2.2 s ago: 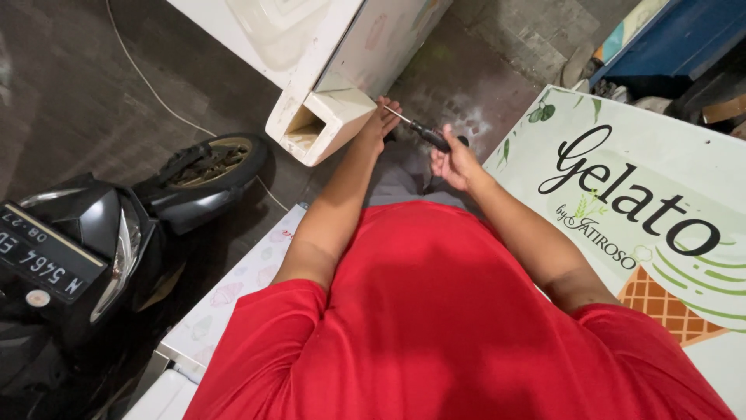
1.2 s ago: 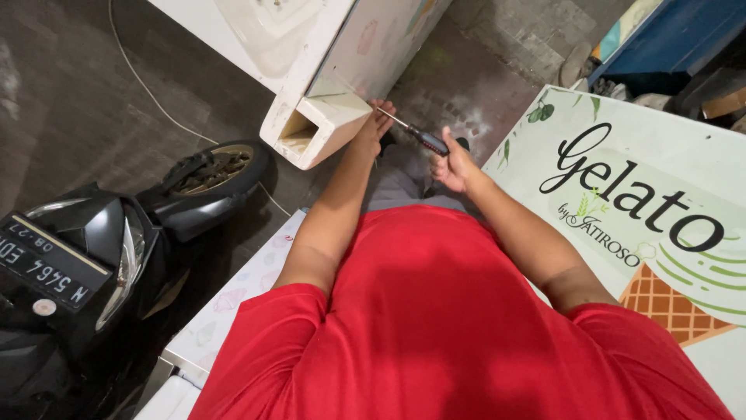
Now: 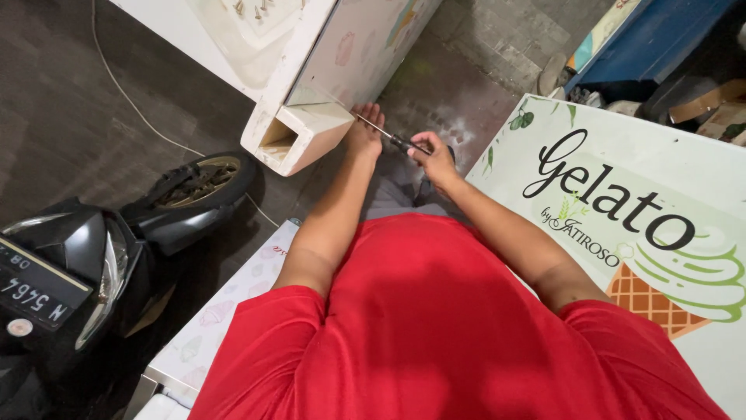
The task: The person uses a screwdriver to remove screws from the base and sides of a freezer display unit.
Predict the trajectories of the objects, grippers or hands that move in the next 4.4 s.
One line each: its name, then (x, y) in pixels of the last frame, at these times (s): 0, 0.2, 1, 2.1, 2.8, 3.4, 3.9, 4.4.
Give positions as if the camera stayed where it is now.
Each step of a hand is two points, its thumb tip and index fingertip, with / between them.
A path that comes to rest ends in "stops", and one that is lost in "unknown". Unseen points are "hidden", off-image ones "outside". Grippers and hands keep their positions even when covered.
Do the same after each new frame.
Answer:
black-handled screwdriver: (394, 140) (396, 138) (392, 141) (484, 149) (488, 148) (490, 142) (482, 152) (457, 165)
left hand: (351, 106)/(358, 105) (354, 104)/(360, 102) (350, 105)/(362, 104) (329, 114)/(335, 106) (337, 111)/(337, 109) (248, 176)/(256, 177) outside (364, 187)/(358, 187)
right hand: (408, 150)/(414, 137) (405, 150)/(407, 147) (399, 157)/(402, 139) (481, 163)/(496, 151) (484, 162)/(498, 150) (486, 155)/(501, 147) (484, 164)/(481, 164) (454, 175)/(464, 172)

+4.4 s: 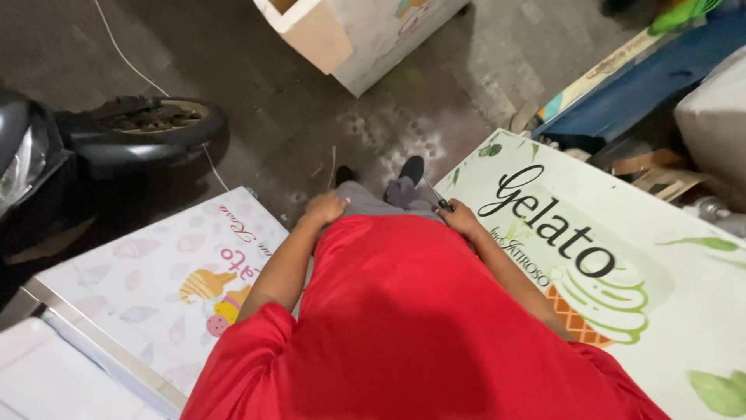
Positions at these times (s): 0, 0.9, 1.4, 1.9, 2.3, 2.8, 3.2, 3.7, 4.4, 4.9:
black-handled screwdriver: (442, 202) (448, 132) (449, 115) (444, 109) (448, 104) (448, 103) (452, 97) stops
left hand: (348, 202)/(338, 202) (419, 124)/(418, 126) (432, 86)/(433, 84) (423, 88)/(424, 85) (423, 87)/(423, 84) (435, 88)/(435, 91) (431, 80)/(434, 85) (434, 75)/(438, 79) (430, 70)/(434, 75) (429, 69)/(434, 73)
right hand: (438, 209)/(445, 210) (446, 140)/(445, 141) (449, 119)/(446, 116) (447, 113)/(442, 112) (453, 107)/(447, 113) (463, 107)/(456, 116) (461, 106)/(459, 105) (456, 112)/(456, 109) (457, 114)/(461, 104) (454, 110)/(461, 102)

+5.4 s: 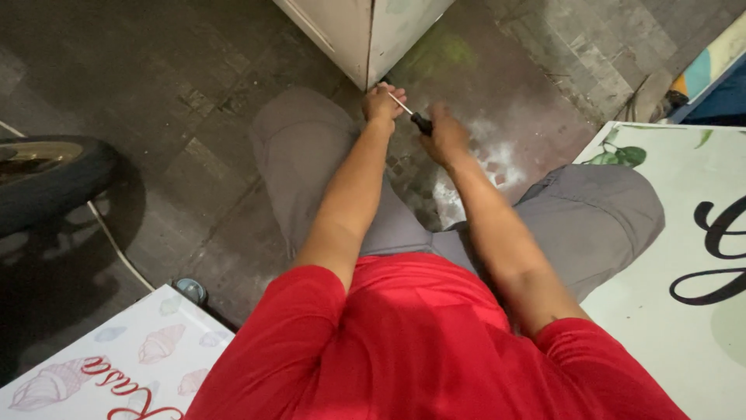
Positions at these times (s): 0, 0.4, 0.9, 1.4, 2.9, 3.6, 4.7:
left hand: (377, 83)/(388, 86) (378, 83)/(389, 85) (377, 81)/(388, 82) (399, 94)/(401, 98) (384, 93)/(394, 94) (382, 93)/(392, 94) (378, 87)/(383, 85)
right hand: (419, 138)/(429, 118) (418, 136)/(425, 127) (424, 135)/(429, 122) (423, 128)/(423, 126) (422, 143)/(425, 124) (420, 143)/(422, 142) (409, 132)/(418, 127)

